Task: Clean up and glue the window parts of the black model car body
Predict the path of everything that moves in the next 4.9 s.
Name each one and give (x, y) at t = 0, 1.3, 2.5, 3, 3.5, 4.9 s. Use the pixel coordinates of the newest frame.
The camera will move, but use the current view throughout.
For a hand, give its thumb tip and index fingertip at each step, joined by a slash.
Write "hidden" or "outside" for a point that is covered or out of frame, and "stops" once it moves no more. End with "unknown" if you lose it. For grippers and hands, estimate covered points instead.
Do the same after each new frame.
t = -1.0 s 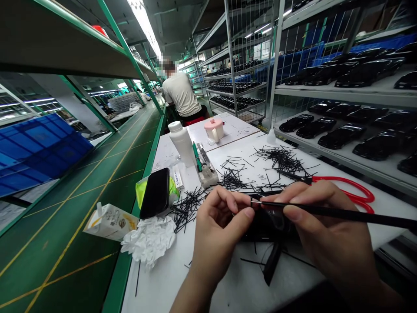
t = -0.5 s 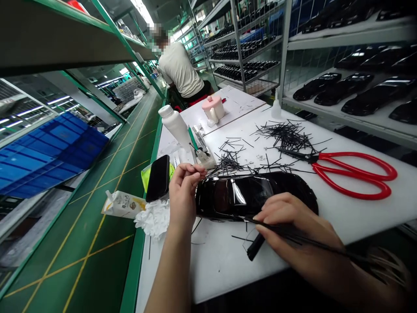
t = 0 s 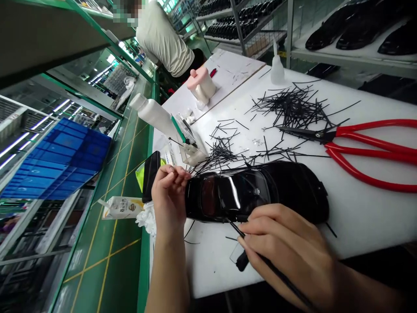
black tweezers: (274, 268) (246, 229) hidden hidden (245, 220) hidden
tiny black window part: (227, 218) (230, 207) hidden hidden (233, 202) hidden
right hand: (258, 241)/(246, 254) (242, 218)/(243, 247) unknown

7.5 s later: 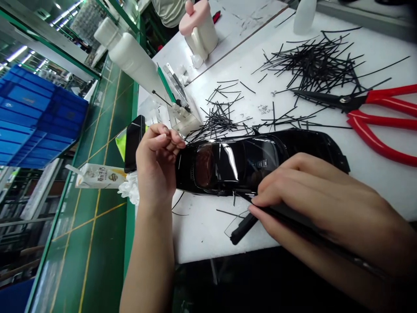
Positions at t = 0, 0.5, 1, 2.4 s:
black tweezers: (306, 232) (323, 234) hidden hidden
red-handled scissors: (368, 111) (368, 111) (368, 111) (347, 114)
left hand: (168, 134)/(167, 137) (168, 135)/(166, 138) (186, 163)/(174, 154) (193, 173)/(163, 183)
right hand: (265, 202)/(263, 225) (272, 205)/(268, 227) (291, 219)/(308, 221) (354, 124)/(352, 124)

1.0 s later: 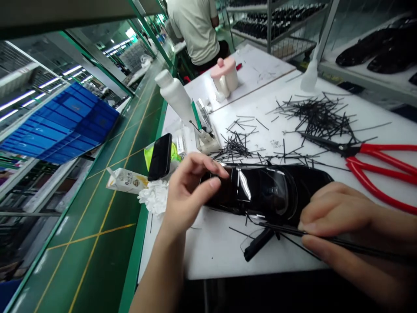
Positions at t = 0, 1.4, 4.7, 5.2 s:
black tweezers: (332, 241) (334, 216) stops
red-handled scissors: (365, 161) (349, 158) hidden (315, 170)
left hand: (221, 180)/(214, 172) (227, 188)/(204, 192) (242, 208)/(202, 209) (236, 196)/(206, 198)
right hand: (301, 235)/(314, 237) (354, 166)/(354, 165) unknown

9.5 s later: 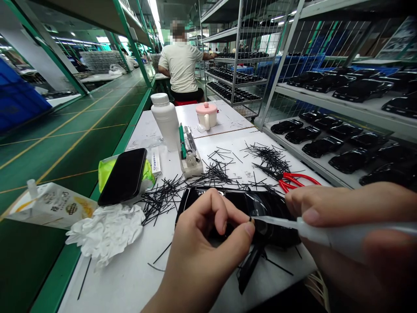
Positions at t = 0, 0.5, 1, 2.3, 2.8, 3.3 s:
small translucent glue bottle: hidden hidden (398, 160) (306, 144) stops
tiny black window part: (251, 220) (252, 219) (245, 212) (250, 212) (246, 217) (250, 217)
left hand: (251, 222)/(220, 238) (248, 221)/(220, 237) (244, 212)/(214, 227) (255, 216)/(215, 232) (249, 219)/(214, 247) (248, 223)/(219, 241)

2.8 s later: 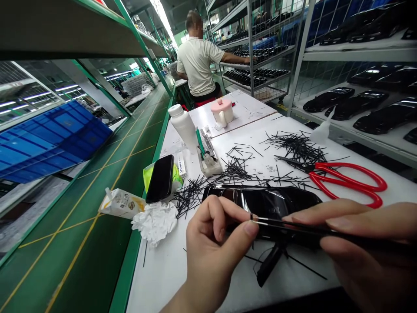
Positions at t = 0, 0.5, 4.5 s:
left hand: (254, 219)/(221, 241) (253, 223)/(226, 236) (199, 185)/(211, 187)

